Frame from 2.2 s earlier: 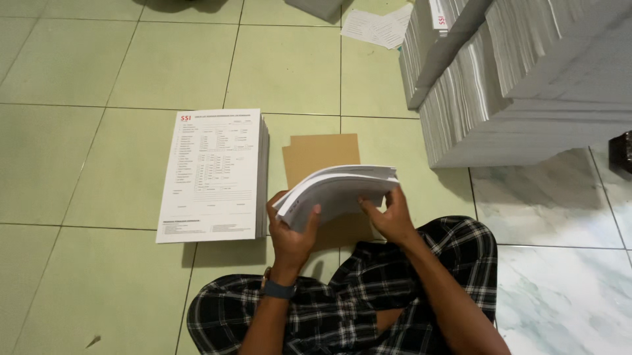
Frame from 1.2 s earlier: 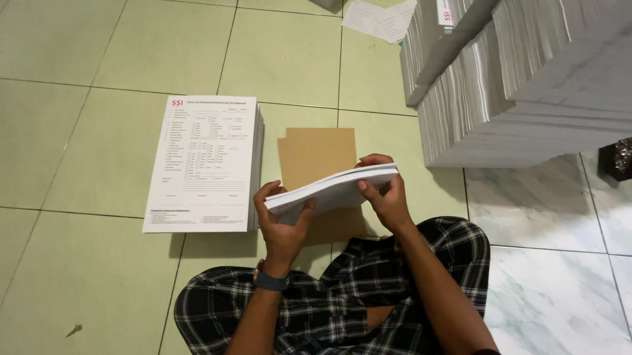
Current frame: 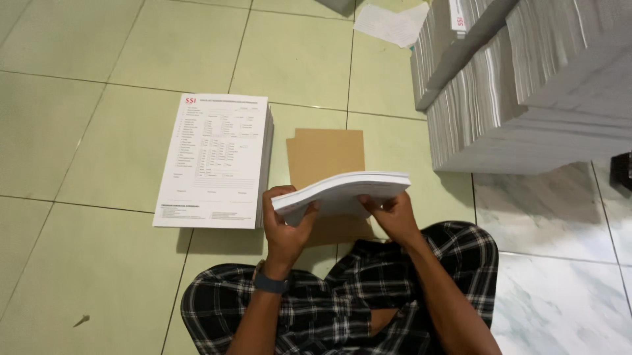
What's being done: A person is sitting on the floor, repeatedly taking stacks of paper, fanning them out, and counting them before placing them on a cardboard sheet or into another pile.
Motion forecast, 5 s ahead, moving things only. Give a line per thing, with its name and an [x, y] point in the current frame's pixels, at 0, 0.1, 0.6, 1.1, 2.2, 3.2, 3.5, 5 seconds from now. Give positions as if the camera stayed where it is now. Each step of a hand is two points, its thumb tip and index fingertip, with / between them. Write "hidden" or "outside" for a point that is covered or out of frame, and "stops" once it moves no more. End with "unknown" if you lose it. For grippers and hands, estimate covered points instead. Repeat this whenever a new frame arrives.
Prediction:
sheaf of white printed forms: [341, 192] [341, 197] [347, 193] [336, 176] [339, 181] [346, 193] [350, 183] [467, 316]
left hand: [320, 211]/[292, 198] [319, 216]/[290, 195] [315, 216]/[299, 203] [309, 202]/[297, 191] [302, 211]/[295, 195] [317, 215]/[305, 201] [319, 215]/[304, 203] [444, 269]/[435, 277]
right hand: [363, 209]/[371, 184] [363, 208]/[377, 177] [359, 210]/[369, 191] [371, 196]/[371, 181] [375, 203]/[375, 184] [367, 215]/[369, 195] [369, 212]/[375, 197] [504, 317]/[502, 296]

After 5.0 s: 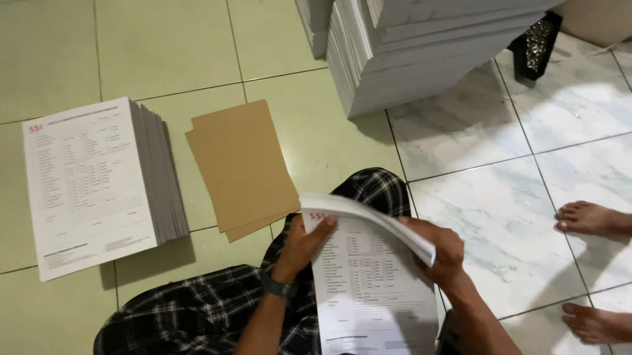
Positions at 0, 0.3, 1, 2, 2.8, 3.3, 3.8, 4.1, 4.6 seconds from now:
sheaf of white printed forms: [371, 261] [380, 262] [387, 262] [377, 254] [371, 246] [377, 247] [375, 245] [361, 259] [375, 234]
left hand: [338, 224]/[334, 234] [357, 233]/[352, 228] [373, 252]/[365, 227] [356, 250]/[352, 227] [344, 240]/[342, 229] [351, 241]/[342, 217] [344, 226]/[347, 215] [315, 199]/[337, 203] [340, 215]/[340, 221]
right hand: [408, 249]/[402, 229] [426, 219]/[432, 233] [428, 200]/[412, 191] [420, 198]/[402, 197] [413, 195]/[407, 203] [415, 205]/[411, 209] [414, 192]/[407, 207] [399, 235]/[389, 217] [414, 215]/[429, 233]

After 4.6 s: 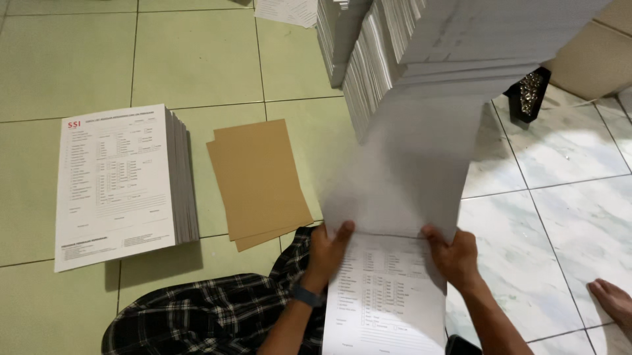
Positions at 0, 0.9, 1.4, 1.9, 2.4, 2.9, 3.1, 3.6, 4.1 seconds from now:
sheaf of white printed forms: [390, 247] [377, 252] [373, 254] [377, 241] [381, 236] [383, 237] [368, 225] [360, 223] [261, 234]
left hand: [361, 224]/[358, 231] [329, 228]/[327, 238] [334, 228]/[327, 233] [346, 213]/[348, 231] [340, 222]/[348, 235] [350, 223]/[348, 224] [335, 219]/[339, 224] [327, 216]/[329, 220] [191, 311]/[200, 313]
right hand: [427, 231]/[439, 250] [439, 245]/[435, 216] [428, 244]/[418, 218] [421, 232]/[424, 234] [409, 227]/[416, 240] [406, 195]/[408, 219] [403, 214]/[398, 218] [393, 210]/[390, 219] [301, 323]/[316, 296]

